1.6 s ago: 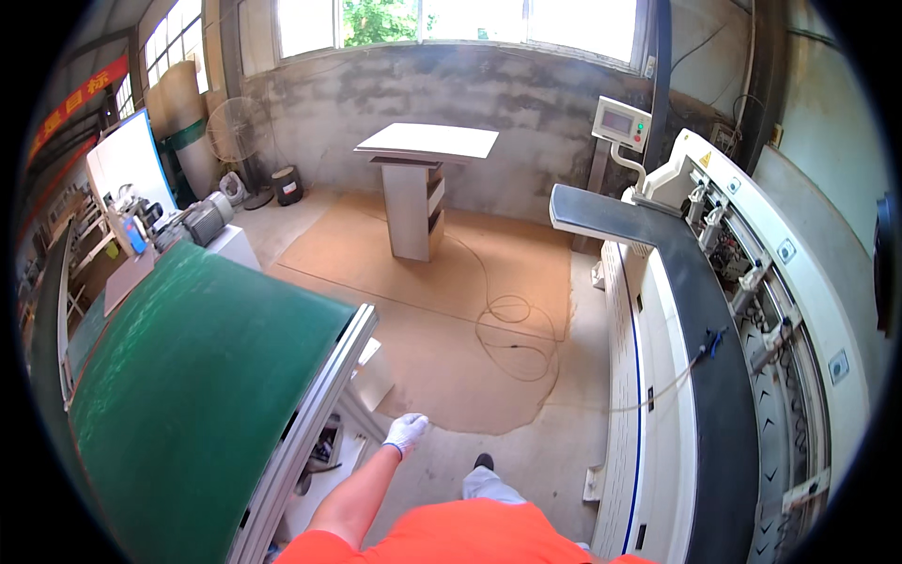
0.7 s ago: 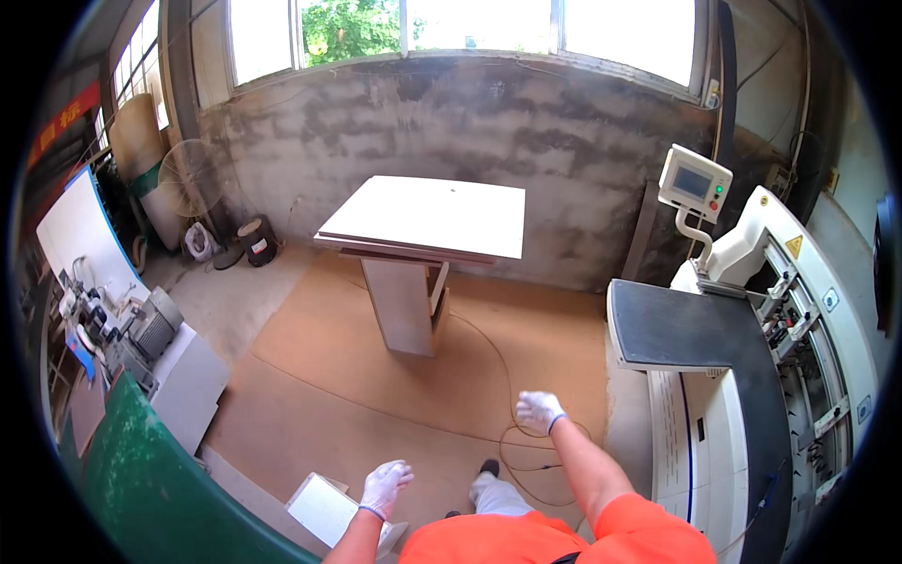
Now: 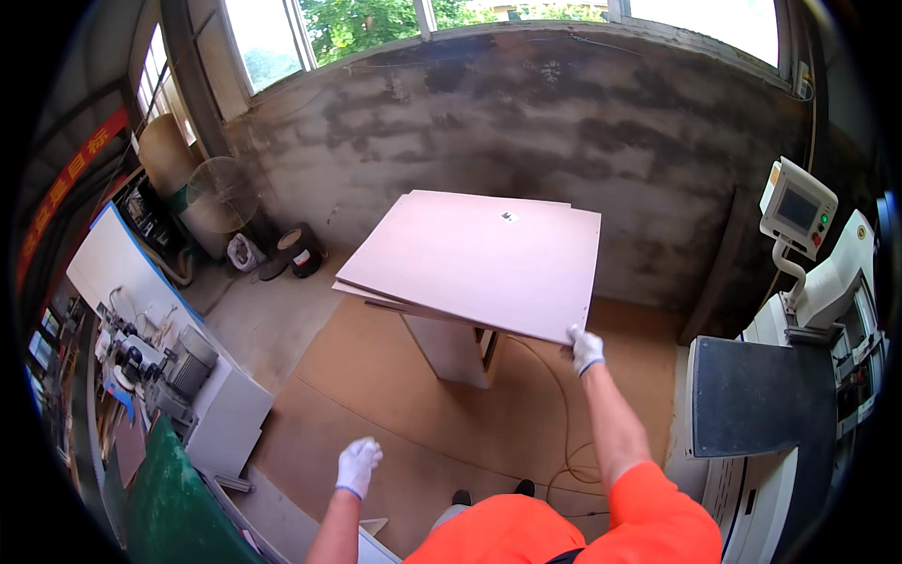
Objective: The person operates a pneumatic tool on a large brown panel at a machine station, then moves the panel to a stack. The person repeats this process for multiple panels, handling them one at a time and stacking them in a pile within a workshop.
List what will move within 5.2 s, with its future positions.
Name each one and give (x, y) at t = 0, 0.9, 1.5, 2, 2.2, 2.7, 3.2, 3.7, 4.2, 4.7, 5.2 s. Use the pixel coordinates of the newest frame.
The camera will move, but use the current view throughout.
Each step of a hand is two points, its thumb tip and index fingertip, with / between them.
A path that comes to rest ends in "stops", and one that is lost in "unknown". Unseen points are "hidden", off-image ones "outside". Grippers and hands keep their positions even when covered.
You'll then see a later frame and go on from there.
large brown panel with dark label: (476, 258) (610, 506) hidden hidden hidden hidden hidden hidden hidden hidden hidden
left hand: (372, 442)/(374, 440) (488, 337)/(487, 341) (714, 556)/(708, 543) unknown
right hand: (570, 326)/(566, 333) outside unknown

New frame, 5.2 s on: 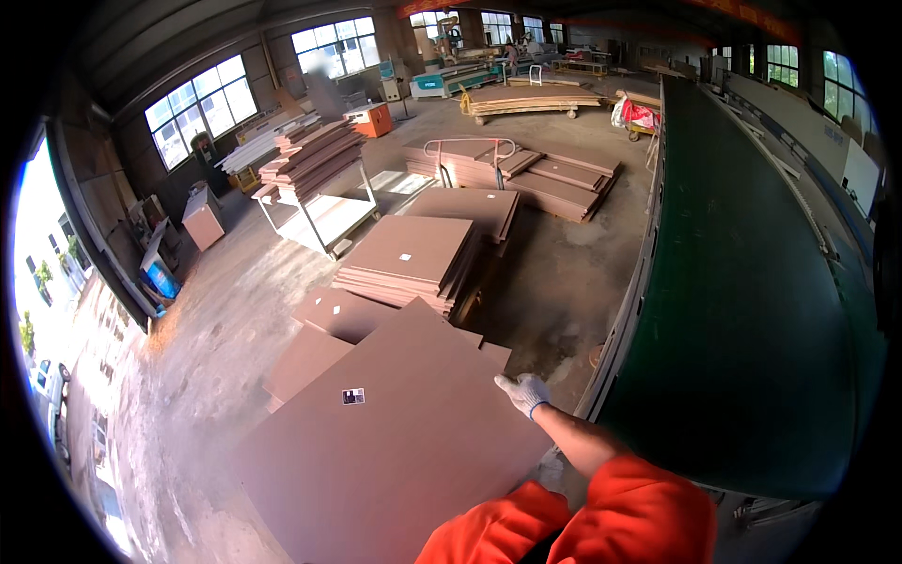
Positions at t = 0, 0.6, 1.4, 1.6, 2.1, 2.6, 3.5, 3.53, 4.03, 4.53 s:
large brown panel with dark label: (395, 437) (424, 362) (434, 298) (419, 291) (401, 257) (401, 264) (407, 257) stops
left hand: (304, 563)/(315, 562) (302, 392)/(300, 407) (346, 298)/(342, 308) (326, 292)/(329, 295) (378, 270)/(378, 271) (414, 288)/(410, 298) (393, 487)/(393, 494) (393, 493)/(394, 499) (415, 492)/(419, 494) (410, 426)/(409, 427)
right hand: (497, 376)/(515, 390) (534, 340)/(545, 353) (532, 310)/(544, 325) (519, 308)/(530, 321) (457, 265)/(471, 264) (472, 345)/(481, 345) (503, 375)/(513, 377) (502, 375)/(512, 377) (447, 394)/(458, 394) (547, 334)/(552, 335)

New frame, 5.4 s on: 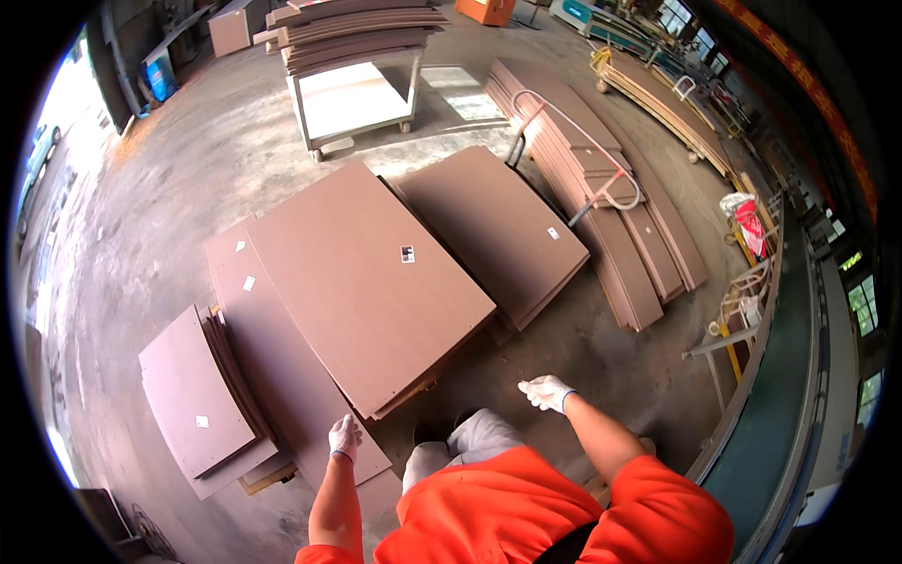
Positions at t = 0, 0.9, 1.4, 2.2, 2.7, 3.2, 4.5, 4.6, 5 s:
large brown panel with dark label: (364, 282) (354, 256) (351, 253) (343, 264) (337, 277) (326, 280) stops
left hand: (347, 416)/(352, 421) (260, 305)/(278, 304) (264, 305)/(276, 305) (338, 360)/(325, 374) (353, 373)/(339, 387) (396, 431)/(393, 440) outside outside outside
right hand: (518, 386)/(526, 393) (449, 267)/(450, 269) (451, 268)/(451, 270) (472, 269)/(478, 272) (460, 267)/(482, 260) (434, 345)/(430, 323) (371, 512)/(371, 492) (349, 517)/(349, 499) (246, 540)/(248, 529)

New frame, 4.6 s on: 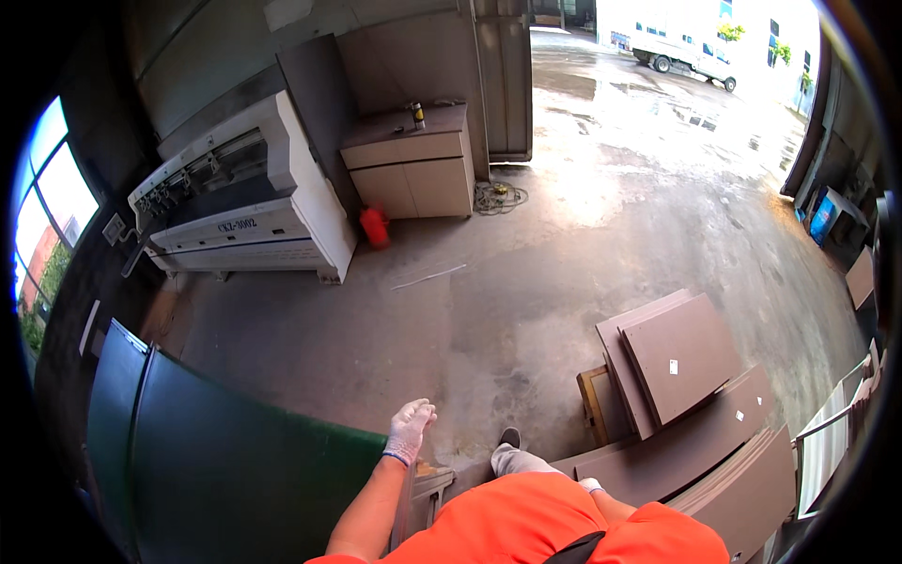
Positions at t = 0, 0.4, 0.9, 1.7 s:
left hand: (425, 409)/(427, 405) (437, 360)/(439, 363) (429, 243)/(430, 245) (429, 133)/(411, 135)
right hand: (565, 485)/(578, 489) (566, 365)/(572, 371) (562, 304)/(566, 314) (556, 177)/(556, 178)

